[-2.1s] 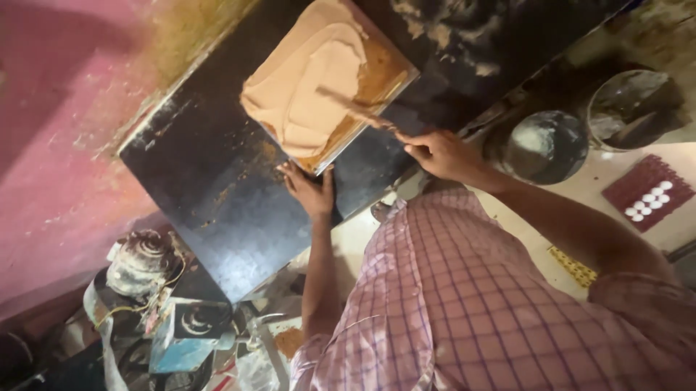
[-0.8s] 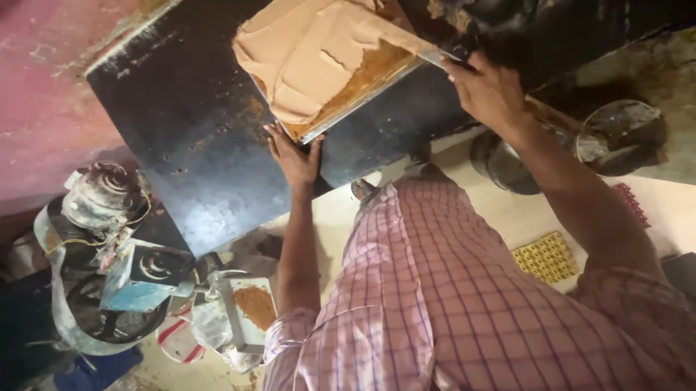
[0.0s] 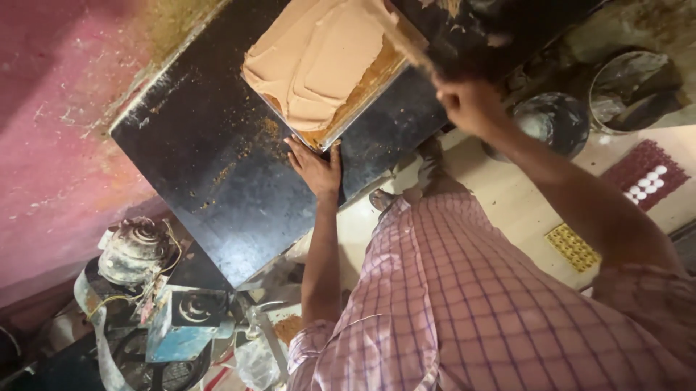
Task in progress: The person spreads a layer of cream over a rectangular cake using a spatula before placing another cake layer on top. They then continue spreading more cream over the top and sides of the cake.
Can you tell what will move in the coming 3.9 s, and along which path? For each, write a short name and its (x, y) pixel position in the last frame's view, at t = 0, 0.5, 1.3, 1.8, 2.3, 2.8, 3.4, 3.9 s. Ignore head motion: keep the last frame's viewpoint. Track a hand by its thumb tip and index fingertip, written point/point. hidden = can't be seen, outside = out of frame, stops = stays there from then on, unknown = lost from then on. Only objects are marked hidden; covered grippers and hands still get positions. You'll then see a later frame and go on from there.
long spatula with wooden handle: (424, 65) (403, 37) (438, 44) (461, 50) (386, 100) (430, 64) (388, 107) (403, 86)
right hand: (439, 95)/(431, 80) (418, 65)/(402, 43) outside (501, 65)/(485, 51) (406, 119)/(393, 107) (435, 85)/(423, 69) (403, 129)/(392, 111) (410, 119)/(408, 113)

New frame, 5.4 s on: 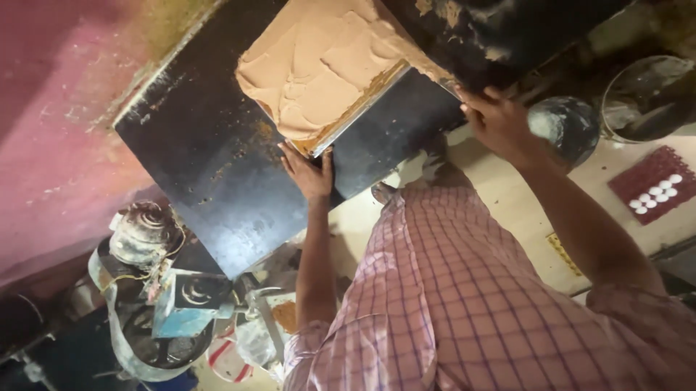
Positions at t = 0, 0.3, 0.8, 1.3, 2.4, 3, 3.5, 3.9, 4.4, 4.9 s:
long spatula with wooden handle: (448, 83) (377, 123) (374, 94) (372, 68) (344, 79) (318, 84) (297, 105) (318, 75) (316, 92) (335, 103)
left hand: (329, 149)/(285, 141) (330, 145)/(285, 137) (323, 149)/(281, 141) (327, 151)/(284, 144) (313, 149)/(269, 143) stops
right hand: (463, 108)/(456, 91) (387, 145)/(382, 132) (372, 109)/(359, 97) (368, 85)/(348, 81) (349, 91)/(332, 86) (331, 102)/(308, 87) (308, 114)/(302, 108) (330, 98)/(314, 86) (335, 109)/(313, 91) (353, 122)/(333, 105)

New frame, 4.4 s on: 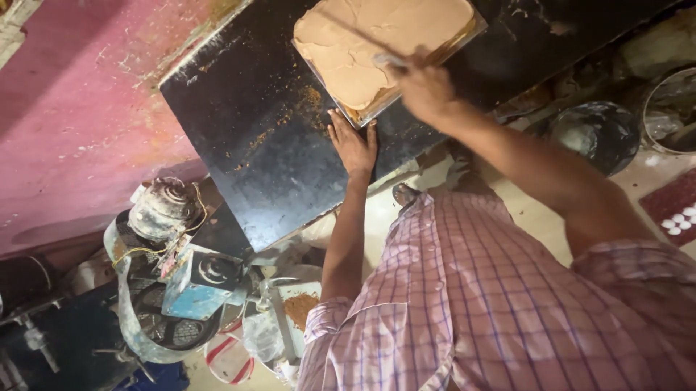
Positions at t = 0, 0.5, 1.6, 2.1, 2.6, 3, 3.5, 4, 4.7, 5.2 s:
long spatula with wooden handle: (391, 63) (410, 75) (447, 24) outside outside (497, 26) (425, 77) (444, 45) outside outside
right hand: (408, 82)/(389, 62) (425, 95)/(407, 77) (453, 45)/(440, 27) outside (609, 21)/(600, 4) (507, 53)/(500, 30) (441, 98)/(428, 78) (442, 60)/(439, 46) (492, 28)/(489, 22) outside

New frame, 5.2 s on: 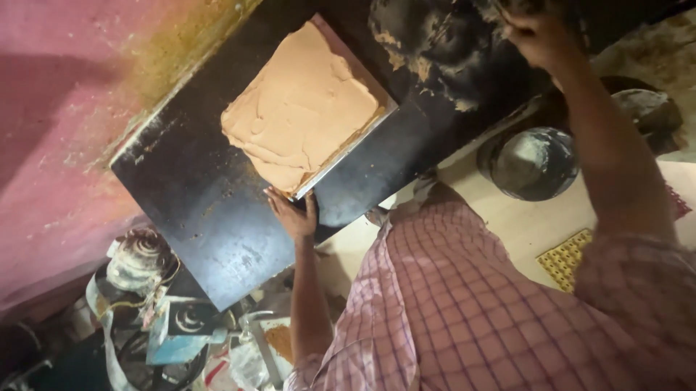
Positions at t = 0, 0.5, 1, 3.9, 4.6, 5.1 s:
rectangular frosted cake on a board: (304, 109) (304, 109) (304, 109) (288, 113) (271, 132) (281, 112)
long spatula with wooden handle: (505, 15) (444, 124) (359, 164) (528, 34) stops
left hand: (310, 192)/(269, 188) (310, 187)/(273, 179) (313, 181)/(276, 174) (222, 166)/(222, 155) (214, 191)/(224, 180) (188, 114)/(184, 119)
right hand: (509, 32)/(508, 19) (446, 149)/(438, 135) (357, 198)/(347, 184) (401, 120)/(386, 106) (347, 80)/(356, 85) (398, 147)/(403, 125)

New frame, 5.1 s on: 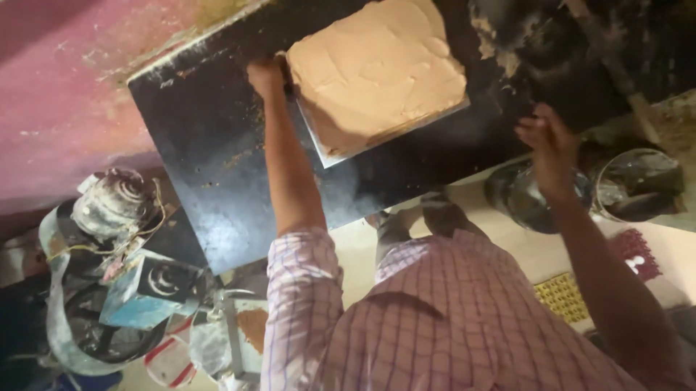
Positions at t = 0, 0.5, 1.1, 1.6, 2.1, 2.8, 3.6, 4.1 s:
rectangular frosted cake on a board: (375, 78) (391, 78) (382, 86) stops
long spatula with wooden handle: (611, 61) (611, 61) (577, 73) (557, 95) (514, 146) (497, 123) (597, 88) (526, 65)
left hand: (280, 55)/(271, 60) (333, 164)/(325, 160) (331, 188)/(316, 181) (333, 175)/(316, 172) (334, 175)/(316, 170) (338, 178)/(320, 173) (332, 174)/(315, 168) (334, 175)/(315, 170)
right hand: (542, 122)/(540, 105) (554, 122)/(552, 108) (579, 92)/(588, 69) (592, 94)/(598, 79) (557, 145)/(558, 131) (538, 129)/(538, 112) (623, 71)/(632, 53) (559, 63)/(567, 38)

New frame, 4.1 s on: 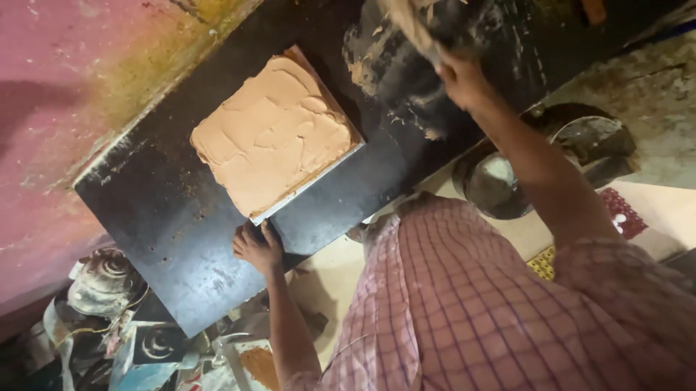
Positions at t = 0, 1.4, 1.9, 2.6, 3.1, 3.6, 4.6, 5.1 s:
long spatula with wooden handle: (435, 56) (448, 90) (460, 62) (426, 101) (456, 66) (441, 95) (373, 105) (355, 117)
left hand: (266, 221)/(248, 220) (267, 221)/(248, 220) (267, 223)/(249, 221) (268, 222)/(249, 221) (268, 222)/(250, 220) (348, 177)/(340, 159) (338, 202)/(342, 203) (358, 164)/(367, 172)
right hand: (441, 64)/(441, 39) (454, 103)/(456, 79) (475, 91)/(459, 60) (430, 109)/(430, 84) (469, 97)/(457, 69) (434, 68)/(429, 65) outside (391, 72)/(385, 59)

